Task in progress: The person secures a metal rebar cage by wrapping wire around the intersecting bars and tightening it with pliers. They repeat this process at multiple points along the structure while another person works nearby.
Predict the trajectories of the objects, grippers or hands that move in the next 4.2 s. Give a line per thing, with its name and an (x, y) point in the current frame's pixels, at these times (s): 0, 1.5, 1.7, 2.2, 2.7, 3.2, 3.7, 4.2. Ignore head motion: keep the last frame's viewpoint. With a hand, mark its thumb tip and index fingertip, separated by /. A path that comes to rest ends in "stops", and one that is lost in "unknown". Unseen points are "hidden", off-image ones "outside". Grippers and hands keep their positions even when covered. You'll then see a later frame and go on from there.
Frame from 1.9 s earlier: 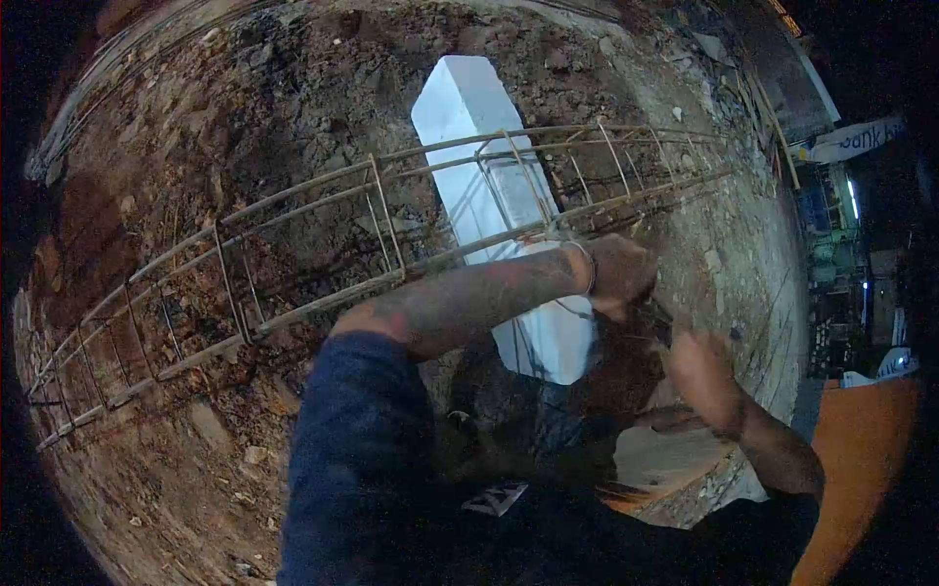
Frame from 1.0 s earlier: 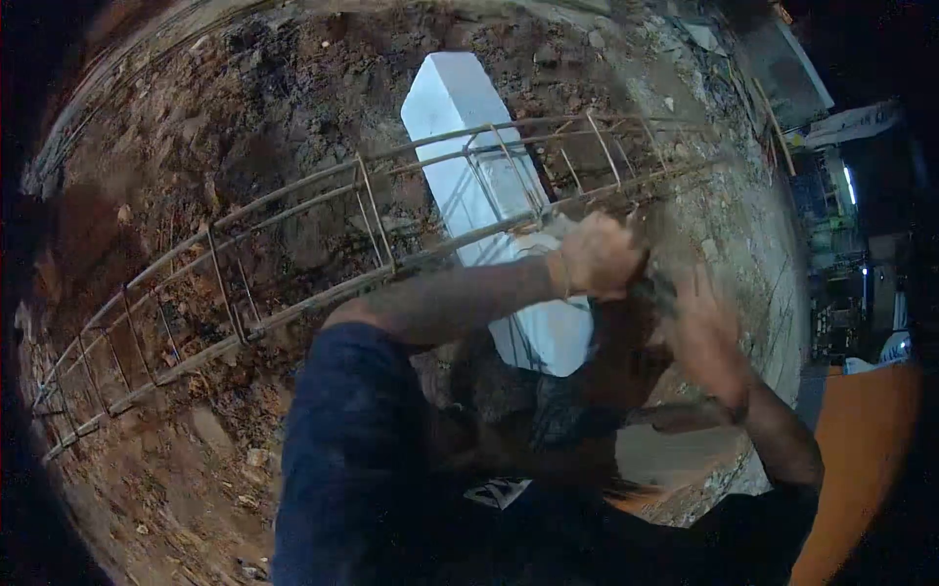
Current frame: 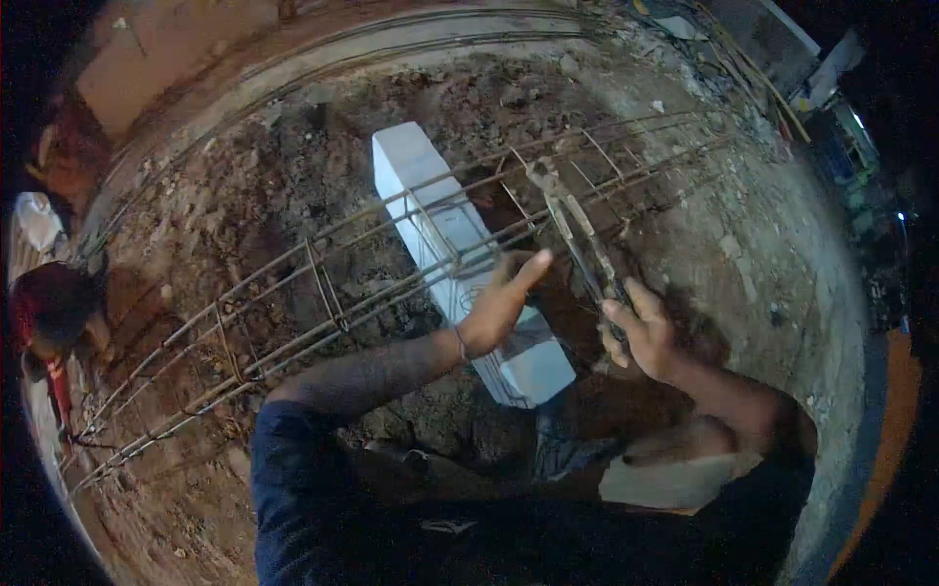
thin piece of tie wire: hidden (556, 224) (558, 212) (435, 196) (407, 187) (408, 195) stops
left hand: (546, 262)/(535, 257) (566, 232)/(563, 226) (533, 213)/(524, 208) (368, 191)/(392, 190) (398, 165)/(401, 164) (400, 197)/(398, 189) (400, 208)/(398, 210) (395, 207)/(394, 201)
right hand: (605, 303)/(605, 309) (564, 211)/(550, 209) (577, 177)/(569, 185) (468, 215)/(472, 220) (423, 200)/(432, 200) (415, 204)/(424, 206) (413, 199)/(425, 204) (425, 200)/(423, 198)

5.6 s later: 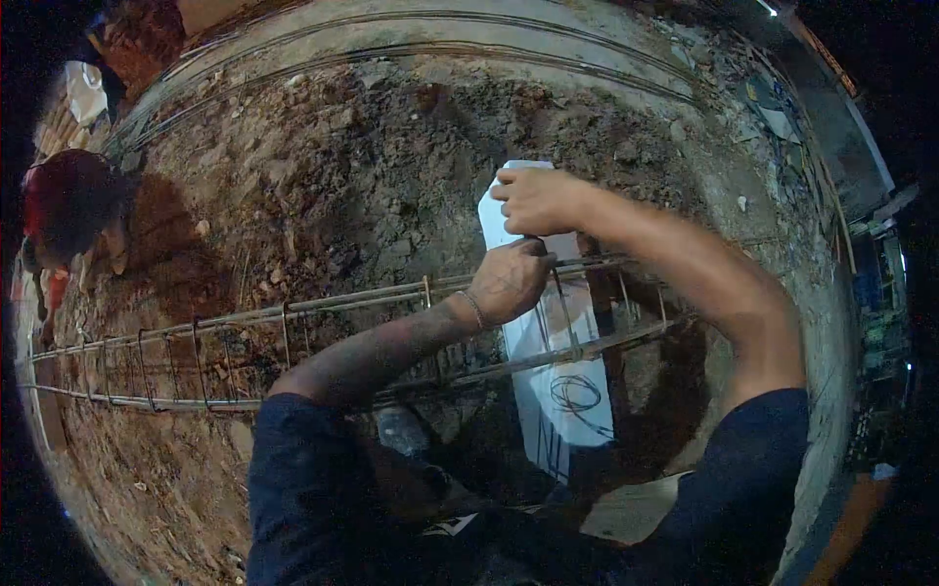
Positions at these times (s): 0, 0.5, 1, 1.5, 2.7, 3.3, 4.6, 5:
long metal pliers: hidden hidden hidden hidden (664, 236) (596, 177) (565, 172) (550, 163)
thin piece of tie wire: (534, 242) (542, 237) (590, 276) (552, 261) (547, 249) stops
left hand: (540, 271)/(546, 266) (548, 259)/(529, 258) (552, 257)/(555, 240) (529, 254)/(522, 248) (621, 168)/(611, 167) (616, 215)/(603, 171) (581, 184)/(563, 166) (579, 174)/(581, 190)
right hand: (530, 225)/(535, 220) (532, 211)/(536, 207) (556, 235)/(551, 227) (634, 424)/(639, 416) (704, 250)/(702, 231) (618, 138)/(612, 131) (551, 68)/(550, 99) (529, 72)/(538, 106)

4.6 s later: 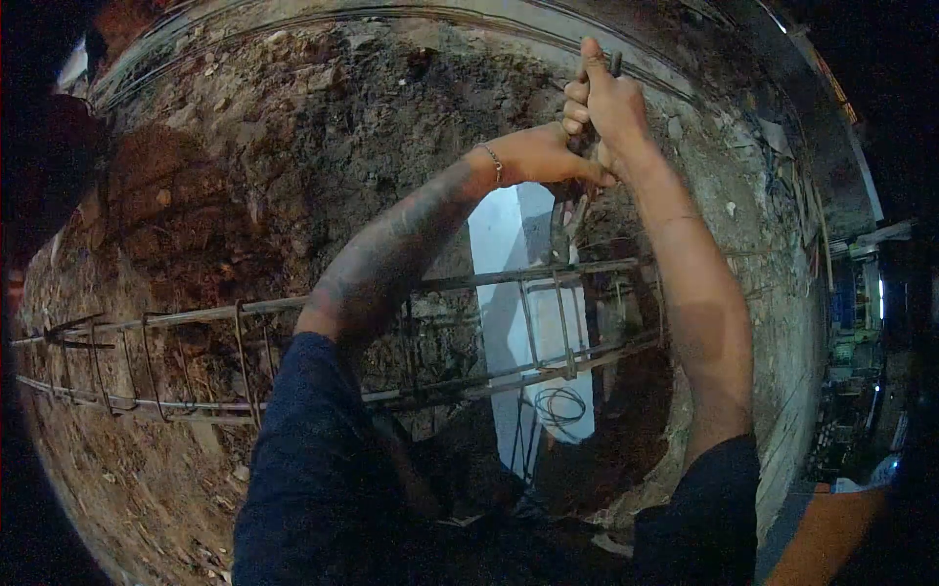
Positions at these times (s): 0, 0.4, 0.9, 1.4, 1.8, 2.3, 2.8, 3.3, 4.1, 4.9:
long metal pliers: (587, 168) (576, 157) (584, 155) (606, 163) (557, 175) (558, 169) (594, 158) (590, 160) (626, 152) (670, 431)
left hand: (606, 186)/(582, 160) (601, 173)/(601, 192) (613, 179)/(607, 189) (614, 191)/(601, 164) (570, 177)/(551, 178) (585, 184)/(553, 191) (607, 179)/(594, 185) (605, 170)/(585, 183) (623, 179)/(596, 154) (627, 452)/(658, 429)
right hand: (591, 44)/(581, 80) (572, 43)/(574, 86) (585, 51)/(587, 78) (592, 65)/(614, 90) (537, 80)/(544, 113) (550, 78)/(543, 110) (605, 35)/(595, 71) (591, 46)/(605, 84) (653, 27)/(638, 84) (751, 430)/(735, 424)

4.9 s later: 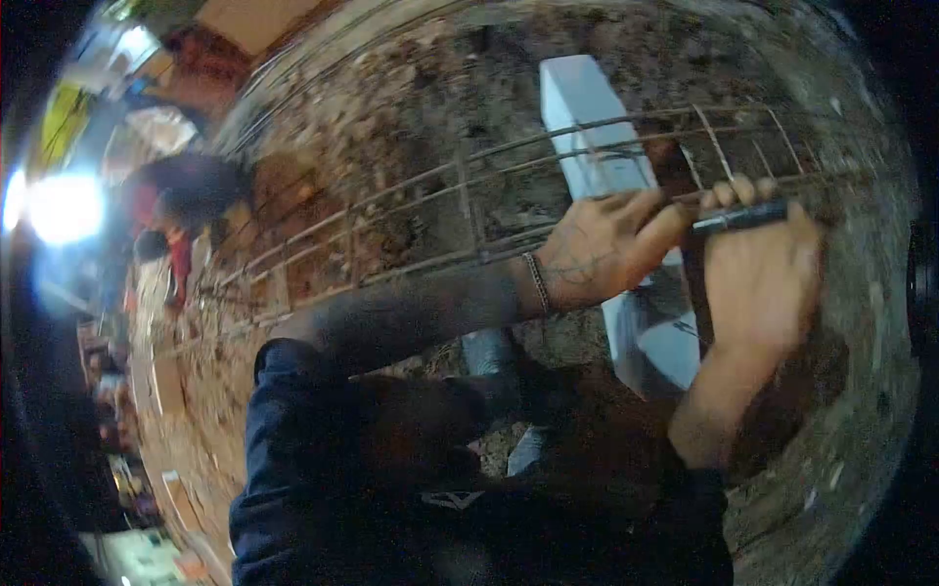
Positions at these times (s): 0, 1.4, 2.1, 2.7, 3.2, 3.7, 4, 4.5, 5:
long metal pliers: (701, 223) hidden (477, 380) stops
thin piece of tie wire: hidden (490, 337) (544, 326) (553, 330) (555, 332) (567, 356) (548, 379) (565, 372) (549, 372)
left hand: (661, 261)/(673, 211) (437, 270)/(461, 288) (520, 341)/(525, 333) (502, 373)/(501, 357) (533, 345)/(525, 322) (557, 374)/(560, 371) (532, 376)/(537, 400) (555, 385)/(558, 392) (541, 374)/(524, 398)
right hand: (794, 182)/(766, 180) (495, 366)/(495, 347) (591, 318)/(583, 311) (653, 309)/(645, 311) (625, 319)/(619, 325) (582, 332)/(590, 335) (606, 361)/(586, 364) (603, 320)/(605, 317) (576, 307)/(563, 305)

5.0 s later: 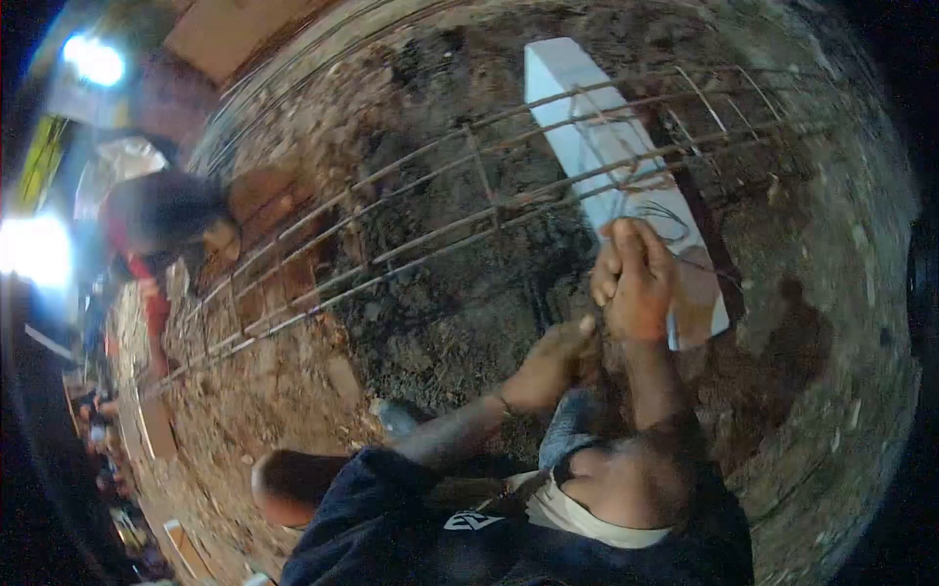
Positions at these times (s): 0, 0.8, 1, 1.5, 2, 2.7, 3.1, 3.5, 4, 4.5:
thin piece of tie wire: (599, 311) (551, 248) (547, 248) (534, 258) (514, 207) (492, 207) stops
left hand: (586, 321)/(573, 350) (477, 188)/(463, 165) (485, 163)/(480, 178) (486, 168)/(484, 158) (483, 192)/(473, 165) (475, 183)/(476, 178) (474, 247)/(469, 218) (462, 232)/(454, 201) (466, 216)/(480, 211) (473, 224)/(472, 204)
right hand: (621, 227)/(603, 233) (554, 261)/(543, 263) (554, 259)/(544, 258) (538, 265)/(533, 262) (524, 224)/(525, 198) (521, 240)/(519, 213) (525, 219)/(511, 211) (508, 230)/(504, 211) (506, 235)/(510, 216) (510, 240)/(516, 228)

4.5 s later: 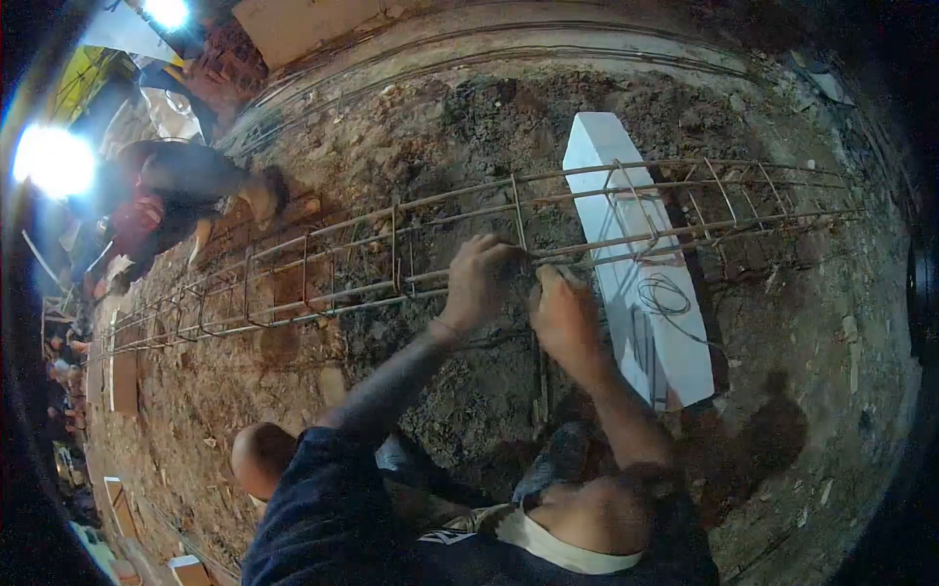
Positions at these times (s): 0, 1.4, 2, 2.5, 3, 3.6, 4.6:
long metal pliers: (540, 381) (539, 368) (567, 394) (522, 337) (515, 331) (572, 314) (623, 306)
thin piece of tie wire: (528, 259) (517, 251) (510, 259) (493, 255) (497, 255) hidden hidden
left hand: (510, 265)/(512, 247) (511, 249)/(511, 245) (499, 266)/(496, 257) (485, 275)/(480, 258) (489, 280)/(486, 262) (551, 330)/(579, 270) (615, 299)/(628, 274)
right hand: (539, 286)/(547, 276) (536, 385)/(535, 385) (557, 402)/(563, 385) (517, 340)/(523, 342) (513, 325)/(518, 333) (568, 312)/(575, 287) (637, 334)/(657, 316)

